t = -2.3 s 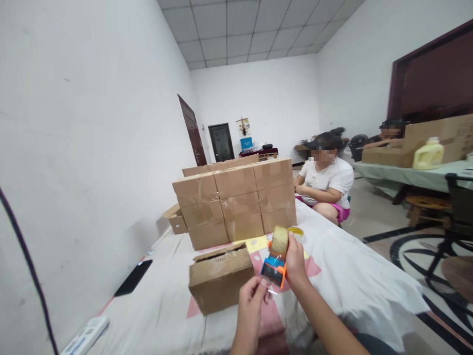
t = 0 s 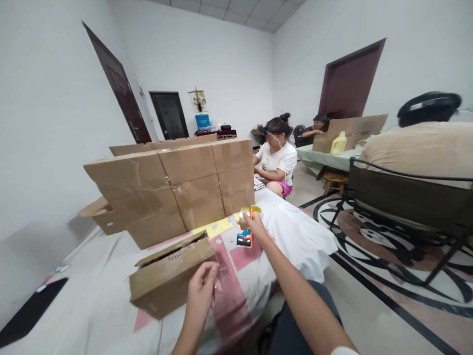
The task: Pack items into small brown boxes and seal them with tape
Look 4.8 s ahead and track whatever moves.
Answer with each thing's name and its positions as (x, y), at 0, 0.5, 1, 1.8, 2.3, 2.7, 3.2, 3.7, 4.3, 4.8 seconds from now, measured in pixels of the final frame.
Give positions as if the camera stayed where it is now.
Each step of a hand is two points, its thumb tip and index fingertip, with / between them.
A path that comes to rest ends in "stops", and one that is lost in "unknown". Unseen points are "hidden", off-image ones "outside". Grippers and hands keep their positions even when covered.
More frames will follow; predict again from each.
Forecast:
orange and blue tape dispenser: (245, 230) (236, 235) stops
strip of clear tape: (220, 275) (168, 291) (171, 296) (154, 263) (143, 262) (157, 265) (157, 263) (156, 270) (159, 262) (148, 252)
left hand: (218, 262)/(218, 267) (171, 285)/(173, 280) (175, 292)/(183, 287) (158, 290)/(159, 261) (159, 290)/(153, 261) (155, 297)/(170, 270) (161, 293)/(167, 265) (165, 290)/(167, 266) (166, 292)/(173, 268) (163, 289)/(169, 266)
right hand: (241, 211)/(246, 220) (230, 224)/(233, 227) (182, 287)/(181, 282) (156, 263)/(167, 264) (149, 258)/(160, 259) (170, 251)/(175, 254) (165, 241)/(172, 244) (158, 256)/(165, 258) (167, 255)/(182, 240) (222, 211)/(226, 214)

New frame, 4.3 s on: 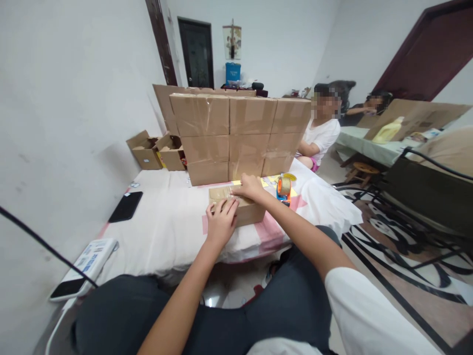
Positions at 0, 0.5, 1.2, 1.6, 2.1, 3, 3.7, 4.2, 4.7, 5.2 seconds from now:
small brown cardboard box: (236, 206) (238, 199) (225, 187) (224, 187) (226, 195) (227, 199) (234, 201) stops
strip of clear tape: (232, 194) (224, 186) (224, 186) (224, 186) (224, 186) (222, 193) (230, 196) stops
small white sticker: hidden hidden hidden hidden (278, 170) (252, 203) (247, 210) hidden hidden hidden
left hand: (235, 216)/(239, 201) (232, 213)/(235, 200) (219, 208)/(224, 193) (219, 208)/(224, 192) (216, 210)/(221, 197) (207, 207)/(208, 201) (213, 209)/(215, 204) (218, 213)/(219, 203) (240, 224)/(233, 207) (241, 223)/(235, 207)
right hand: (231, 193)/(240, 185) (272, 170)/(273, 173) (274, 184)/(273, 182) (270, 177)/(272, 176) (279, 170)/(280, 172) (253, 203)/(250, 201) (249, 213)/(246, 210) (247, 213)/(244, 201) (241, 222)/(246, 212) (241, 222)/(247, 213)

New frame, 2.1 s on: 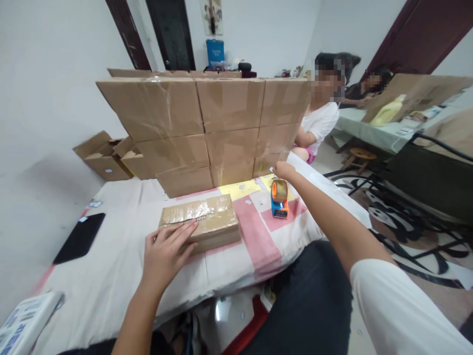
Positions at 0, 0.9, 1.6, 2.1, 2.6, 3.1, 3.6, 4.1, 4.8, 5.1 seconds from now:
small brown cardboard box: (200, 225) (197, 228) (203, 232) (203, 232) (201, 233) (201, 235) stops
strip of clear tape: (195, 212) (195, 220) (207, 224) (206, 226) (205, 229) (202, 228) (200, 229) stops
small white sticker: (272, 170) (239, 226) (234, 232) hidden hidden hidden hidden hidden hidden hidden
left hand: (192, 240)/(197, 223) (176, 242)/(180, 229) (186, 242)/(190, 232) (192, 249)/(194, 232) (226, 256)/(211, 242) (226, 255)/(213, 242) stops
right hand: (273, 170)/(274, 172) (241, 226)/(237, 223) (236, 237)/(232, 233) (234, 239)/(230, 220) (226, 251)/(232, 236) (227, 251)/(235, 236) (227, 254)/(234, 236) (227, 253)/(234, 236) (227, 255)/(229, 236) (226, 255)/(230, 236)

